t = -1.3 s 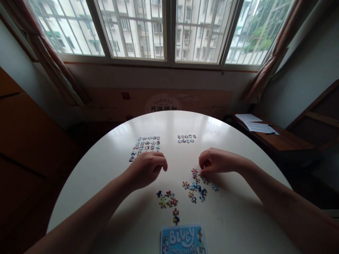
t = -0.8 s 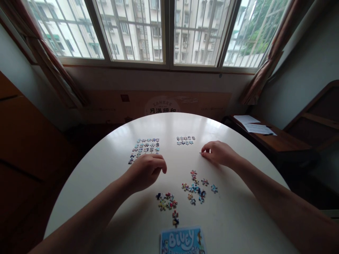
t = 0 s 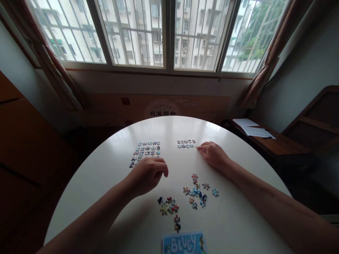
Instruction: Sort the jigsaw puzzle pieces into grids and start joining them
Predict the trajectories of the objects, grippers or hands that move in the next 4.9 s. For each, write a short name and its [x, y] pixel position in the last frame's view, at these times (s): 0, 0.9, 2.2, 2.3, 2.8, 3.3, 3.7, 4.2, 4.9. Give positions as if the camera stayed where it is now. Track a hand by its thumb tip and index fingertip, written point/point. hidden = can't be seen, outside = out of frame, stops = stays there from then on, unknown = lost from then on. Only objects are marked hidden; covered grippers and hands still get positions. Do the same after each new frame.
pink puzzle piece: [194, 176] [194, 176] [191, 158] [190, 157] [182, 155] [180, 152] stops
orange patterned puzzle piece: [195, 183] [195, 183] [195, 183] [195, 183] [195, 183] [195, 183] [195, 183] [196, 182] [186, 158]
right hand: [201, 150]/[197, 151] [198, 150]/[195, 147] [195, 158]/[191, 159] [194, 159]/[190, 160] [188, 161]/[182, 157] [186, 157]/[181, 151] [189, 157]/[185, 151] [200, 178]/[195, 186] [194, 161]/[186, 160]

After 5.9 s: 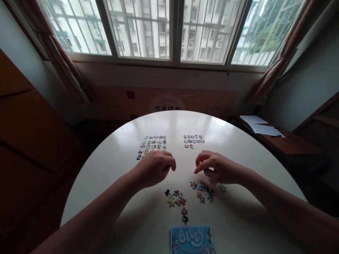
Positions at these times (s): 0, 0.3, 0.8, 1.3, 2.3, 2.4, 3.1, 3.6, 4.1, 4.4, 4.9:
orange and cream puzzle piece: [193, 185] [193, 185] [191, 173] [200, 149] [196, 145] stops
tan patterned puzzle piece: [213, 182] [213, 182] [213, 182] [213, 182] [213, 182] [213, 182] [213, 182] [206, 160] [204, 151] [202, 145] [201, 144]
right hand: [204, 169]/[193, 176] [200, 169]/[191, 173] [201, 173]/[190, 179] [205, 151]/[198, 152] [201, 151]/[195, 149] [201, 151]/[195, 149] [209, 159]/[207, 161] [208, 162]/[207, 163] [210, 153]/[205, 154] [208, 148]/[202, 147] [206, 147]/[200, 146]

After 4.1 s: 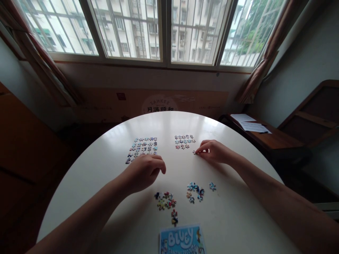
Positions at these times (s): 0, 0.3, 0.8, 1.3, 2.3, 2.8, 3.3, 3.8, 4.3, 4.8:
tan patterned puzzle piece: [195, 152] [193, 145] stops
light blue puzzle piece: [212, 186] [212, 186] [212, 186] [212, 186] [205, 159] [197, 145] stops
right hand: [200, 153]/[195, 154] [199, 148]/[193, 148] [197, 147]/[190, 146] [197, 148]/[190, 147] [208, 160]/[205, 160] [200, 145]/[196, 146] [199, 145]/[195, 146] [203, 194]/[203, 185] [206, 192]/[207, 193] [202, 198]/[204, 193]

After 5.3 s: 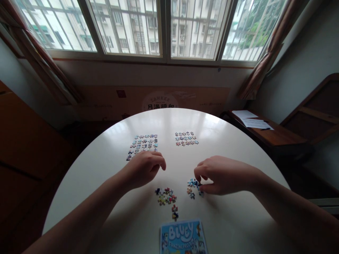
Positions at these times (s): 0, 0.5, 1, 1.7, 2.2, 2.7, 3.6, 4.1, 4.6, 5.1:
navy blue puzzle piece: [199, 185] [190, 163] [190, 161] [179, 150] stops
blue and white puzzle piece: [190, 183] [190, 183] [190, 183] [190, 183] [190, 183] [190, 183] [189, 181] [193, 159] [187, 153] [185, 151]
right hand: [203, 188]/[203, 185] [196, 160]/[187, 159] [196, 165]/[193, 169] [186, 154]/[179, 153] [185, 152]/[180, 150] [187, 168]/[184, 167] [195, 180]/[192, 181] [198, 157]/[192, 158] [192, 156]/[184, 157] [190, 153]/[185, 154]

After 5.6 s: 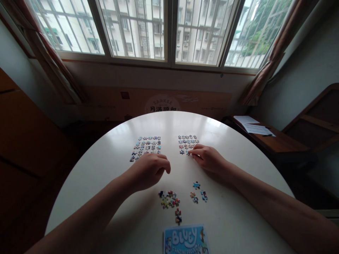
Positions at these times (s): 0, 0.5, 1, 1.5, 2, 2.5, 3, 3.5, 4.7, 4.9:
bright blue puzzle piece: [197, 186] [197, 186] [196, 169] [195, 156] [192, 152] stops
blue and black puzzle piece: [204, 196] [204, 196] [204, 196] [204, 196] [204, 196] [204, 196] [204, 194] [203, 159] [198, 152] [198, 151]
right hand: [194, 155]/[188, 155] [195, 156]/[190, 157] [200, 170]/[195, 172] [201, 158]/[197, 160] [197, 154]/[193, 156] [197, 153]/[193, 156] [208, 200]/[204, 191] [207, 161]/[203, 162] [199, 152]/[196, 153] [200, 151]/[198, 151]

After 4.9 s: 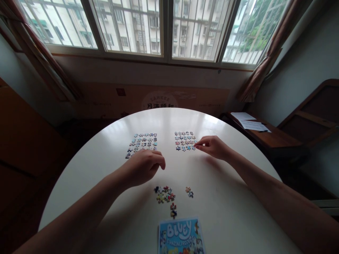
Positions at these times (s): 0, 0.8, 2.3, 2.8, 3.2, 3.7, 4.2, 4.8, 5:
orange and blue puzzle piece: [190, 192] [201, 150] [198, 147] stops
dark purple and green puzzle piece: [157, 189] [157, 189] [157, 189] [157, 189] [156, 191] [158, 188] [167, 174] [176, 163] [180, 159]
red multicolored puzzle piece: [167, 189] [167, 189] [167, 189] [167, 189] [167, 189] [170, 183] [187, 160] [189, 164] [190, 175]
left hand: [156, 162]/[163, 172] [156, 163]/[162, 172] [155, 163]/[162, 173] [156, 165]/[163, 175] [153, 186]/[159, 192] [156, 186]/[163, 192] [165, 175]/[170, 176] [173, 165]/[173, 168] [178, 163]/[181, 162]
right hand: [196, 147]/[194, 148] [203, 152]/[200, 153] [199, 144]/[197, 146] [199, 146]/[197, 147] [183, 179]/[172, 184] [179, 185]/[171, 188] [191, 159]/[189, 160] [194, 168]/[190, 170] [196, 178]/[192, 182]

